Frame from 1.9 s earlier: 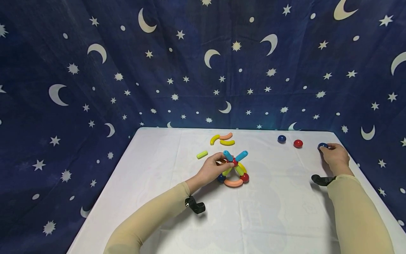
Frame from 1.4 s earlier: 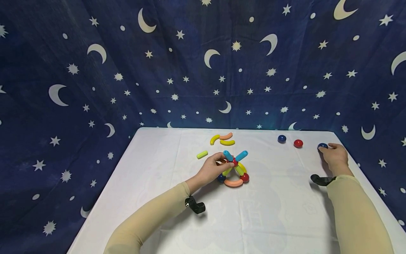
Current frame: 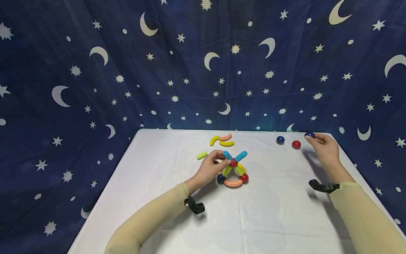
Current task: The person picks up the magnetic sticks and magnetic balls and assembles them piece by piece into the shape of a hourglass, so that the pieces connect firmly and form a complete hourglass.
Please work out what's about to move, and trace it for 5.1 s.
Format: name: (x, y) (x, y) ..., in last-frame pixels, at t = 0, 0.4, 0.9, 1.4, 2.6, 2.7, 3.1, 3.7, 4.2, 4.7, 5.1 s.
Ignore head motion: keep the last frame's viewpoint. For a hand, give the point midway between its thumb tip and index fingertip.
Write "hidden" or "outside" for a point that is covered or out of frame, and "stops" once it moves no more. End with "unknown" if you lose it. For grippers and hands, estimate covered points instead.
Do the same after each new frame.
dark blue magnetic ball: (310, 136) (289, 133) (267, 130) (251, 131) (225, 141) (224, 142) (224, 146) stops
left hand: (230, 159) (231, 159) (231, 159) (230, 158) (230, 158) (231, 158) (231, 158) (231, 158) (235, 156) (242, 158) (242, 159)
right hand: (314, 136) (293, 132) (269, 130) (253, 130) (227, 140) (226, 141) (225, 145) (225, 145) (229, 140) (248, 133) (275, 128)

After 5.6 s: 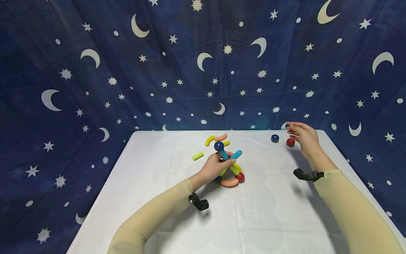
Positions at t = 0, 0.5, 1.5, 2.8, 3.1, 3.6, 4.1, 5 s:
red magnetic ball: (291, 143) (291, 143) (290, 142) (290, 142) (290, 142) (291, 142) (293, 142) (278, 133)
right hand: (292, 123) (300, 132) (296, 141) (296, 143) (296, 143) (296, 143) (299, 142) (283, 133)

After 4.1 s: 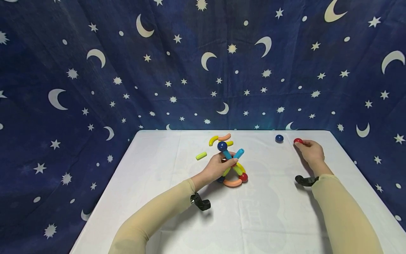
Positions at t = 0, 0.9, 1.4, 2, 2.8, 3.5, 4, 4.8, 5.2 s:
red magnetic ball: (298, 143) (283, 133) (267, 134) (255, 139) (244, 146) stops
right hand: (304, 143) (288, 133) (272, 134) (259, 140) (248, 147) stops

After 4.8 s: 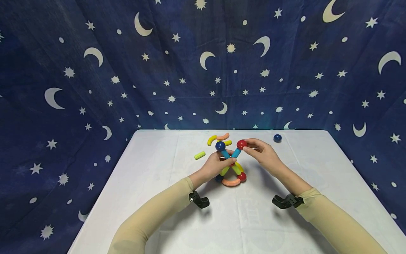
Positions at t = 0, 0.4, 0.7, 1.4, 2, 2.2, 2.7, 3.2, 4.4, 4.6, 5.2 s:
right hand: (244, 145) (245, 145) (244, 145) (245, 143) (246, 142) (247, 141) (250, 136) (246, 135) (229, 147) (228, 147) (240, 149)

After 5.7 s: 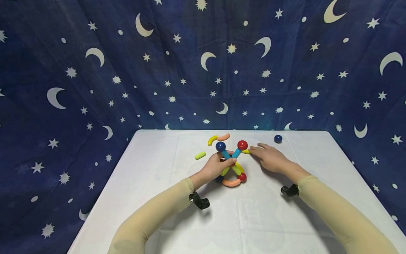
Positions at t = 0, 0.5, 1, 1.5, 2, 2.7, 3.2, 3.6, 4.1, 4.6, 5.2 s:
curved yellow magnetic stick: (246, 152) (255, 159) (260, 163) (259, 164) (261, 164) (260, 164) (260, 164) (260, 164) (258, 162) (258, 144) (252, 135)
right hand: (255, 153) (267, 161) (267, 163) (261, 164) (268, 158) (262, 161) (263, 164) (261, 165) (259, 162) (258, 142) (252, 133)

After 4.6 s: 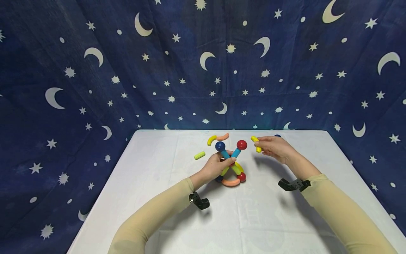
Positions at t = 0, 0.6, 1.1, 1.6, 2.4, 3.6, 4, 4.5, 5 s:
curved yellow magnetic stick: (257, 144) (251, 135) (249, 136) (244, 133) (232, 136) (230, 140) stops
right hand: (257, 142) (252, 133) (249, 134) (245, 131) (234, 133) (230, 138) stops

